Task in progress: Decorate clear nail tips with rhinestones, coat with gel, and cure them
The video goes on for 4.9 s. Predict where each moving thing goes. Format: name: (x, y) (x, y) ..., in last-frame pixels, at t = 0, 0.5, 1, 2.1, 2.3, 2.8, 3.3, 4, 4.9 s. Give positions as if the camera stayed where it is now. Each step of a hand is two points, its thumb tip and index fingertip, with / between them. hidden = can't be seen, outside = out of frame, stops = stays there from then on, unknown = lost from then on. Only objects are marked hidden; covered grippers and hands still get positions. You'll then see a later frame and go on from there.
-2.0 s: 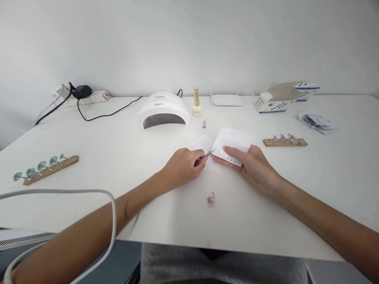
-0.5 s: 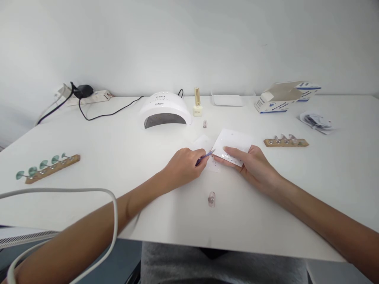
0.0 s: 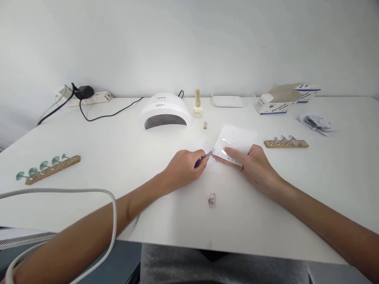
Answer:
purple tweezers: (199, 161) (197, 163) (198, 162) (194, 154) stops
left hand: (206, 159)/(199, 167) (204, 160)/(198, 167) (206, 159)/(197, 168) (199, 152)/(206, 153) (198, 153)/(205, 154) (198, 152)/(204, 156) (199, 154)/(204, 157) (198, 152)/(205, 154) (194, 151)/(206, 153)
right hand: (227, 146)/(222, 140) (232, 145)/(228, 141) (229, 147)/(226, 140) (229, 148)/(226, 145) (229, 148)/(227, 146) (229, 147)/(227, 149) (230, 147)/(225, 145) (229, 149)/(227, 143) (231, 148)/(229, 150)

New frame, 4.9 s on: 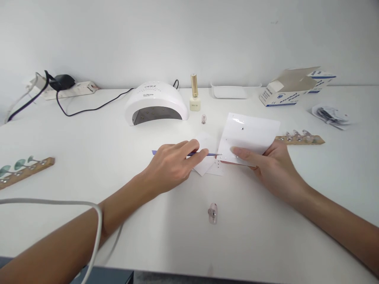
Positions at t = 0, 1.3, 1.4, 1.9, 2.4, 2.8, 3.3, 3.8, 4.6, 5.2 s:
purple tweezers: (188, 154) (189, 156) (190, 156) (186, 146) (185, 147) (193, 159) (191, 161) (192, 161) (190, 155) (182, 137)
glossy white nail sticker sheet: (248, 140) (234, 138) (230, 143) stops
clear nail tip on a small stand: (213, 213) (213, 213) (213, 213) (213, 213) (214, 199) (224, 158) (222, 157) (221, 158) (221, 159) (220, 167)
left hand: (190, 151)/(205, 153) (195, 156)/(207, 160) (194, 154)/(207, 160) (201, 149)/(201, 144) (202, 145)/(200, 148) (209, 159)/(202, 164) (211, 162)/(203, 169) (211, 162)/(202, 168) (208, 155)/(209, 159) (196, 129)/(177, 129)
right hand: (235, 147)/(232, 150) (238, 140)/(254, 112) (246, 137)/(257, 110) (224, 219)/(210, 200) (213, 204)/(215, 204) (226, 160)/(225, 158) (226, 158)/(221, 158) (227, 160)/(221, 161) (229, 158)/(221, 160) (222, 171)/(221, 174)

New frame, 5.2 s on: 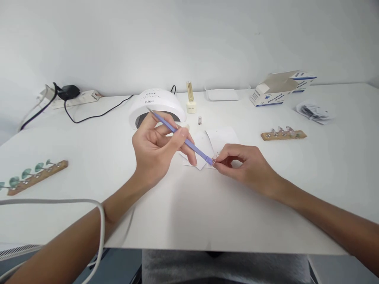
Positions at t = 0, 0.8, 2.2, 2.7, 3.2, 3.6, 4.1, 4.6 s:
purple tweezers: (180, 136) (181, 145) (170, 137) (173, 139) (174, 138) (174, 138) (173, 139) (179, 145)
clear nail tip on a small stand: (214, 161) (212, 162) (208, 183) (209, 196) (211, 175) (217, 171) (218, 171) (212, 171)
left hand: (191, 129)/(176, 130) (193, 140)/(181, 145) (187, 131)/(173, 138) (188, 135)/(177, 140) (188, 135)/(179, 139) (188, 136)/(178, 140) (189, 136)/(177, 140) (195, 137)/(185, 131)
right hand: (216, 164)/(215, 167) (214, 163)/(215, 167) (211, 184)/(204, 184) (207, 203)/(205, 203) (214, 187)/(212, 181) (219, 177)/(215, 176) (218, 176)/(216, 177) (211, 182)/(218, 182)

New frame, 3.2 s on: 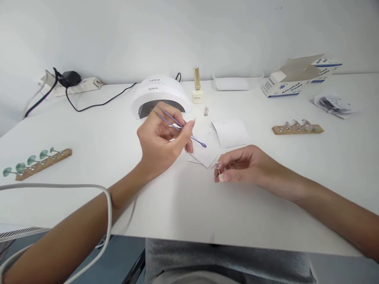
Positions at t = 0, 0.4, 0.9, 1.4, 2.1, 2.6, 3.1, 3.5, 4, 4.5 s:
purple tweezers: (179, 127) (180, 127) (179, 127) (186, 134) (188, 137) (179, 127) (178, 125) (181, 127) (183, 132) (193, 152)
glossy white nail sticker sheet: (231, 133) (231, 133) (231, 133) (231, 133) (231, 133) (231, 133) (231, 133) (231, 133) (231, 133) (231, 124)
clear nail tip on a small stand: (219, 168) (226, 164) (227, 164) (219, 164) (218, 164) (217, 166) (211, 192) (221, 196) stops
left hand: (195, 124)/(185, 128) (195, 125)/(184, 129) (196, 125)/(183, 129) (203, 126)/(193, 118) (205, 132)/(200, 126) (200, 122)/(188, 121) (197, 119)/(184, 116) (198, 119)/(185, 116) (195, 121)/(189, 115) (211, 140)/(209, 136)
right hand: (221, 180)/(219, 175) (227, 170)/(224, 169) (227, 170)/(224, 170) (217, 176)/(226, 175) (218, 173)/(227, 176) (216, 173)/(226, 175) (213, 197)/(210, 197) (217, 204)/(215, 202) (236, 156)/(226, 155) (232, 133)/(236, 113)

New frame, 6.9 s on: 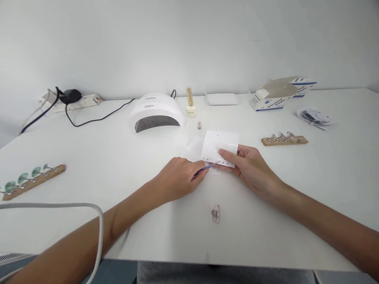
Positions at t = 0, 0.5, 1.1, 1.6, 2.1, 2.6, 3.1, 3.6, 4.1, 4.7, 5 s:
right hand: (221, 148)/(216, 149) (221, 148)/(214, 145) (221, 149)/(217, 152) (221, 148)/(222, 154) (221, 148)/(234, 160) (222, 148)/(232, 160) (221, 149)/(234, 159) (221, 150)/(240, 162) (219, 151)/(233, 161) (220, 149)/(221, 151) (220, 149)/(221, 154)

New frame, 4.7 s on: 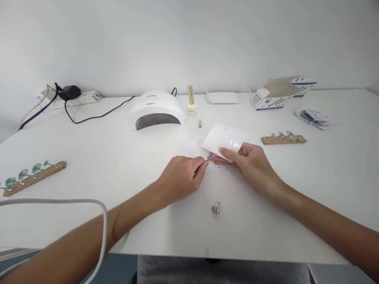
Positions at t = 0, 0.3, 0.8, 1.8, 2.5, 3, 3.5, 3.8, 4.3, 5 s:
purple tweezers: (198, 168) (198, 168) (198, 168) (193, 162) (191, 160) (190, 161) (196, 164) (196, 165) (196, 166) (186, 150)
clear nail tip on a small stand: (216, 210) (216, 210) (216, 210) (216, 210) (216, 210) (220, 170) (220, 158) (219, 159) (218, 160) (219, 157)
left hand: (205, 164)/(194, 175) (206, 165)/(194, 175) (206, 165)/(197, 175) (200, 159)/(196, 168) (198, 156)/(191, 167) (198, 157)/(194, 166) (204, 163)/(200, 168) (204, 165)/(199, 171) (205, 165)/(199, 172) (195, 146)/(199, 156)
right hand: (221, 147)/(222, 149) (221, 147)/(221, 152) (220, 148)/(222, 151) (238, 132)/(247, 148) (214, 219)/(214, 215) (218, 175)/(221, 172) (216, 160)/(223, 161) (216, 161)/(222, 162) (219, 160)/(223, 163) (219, 160)/(227, 162)

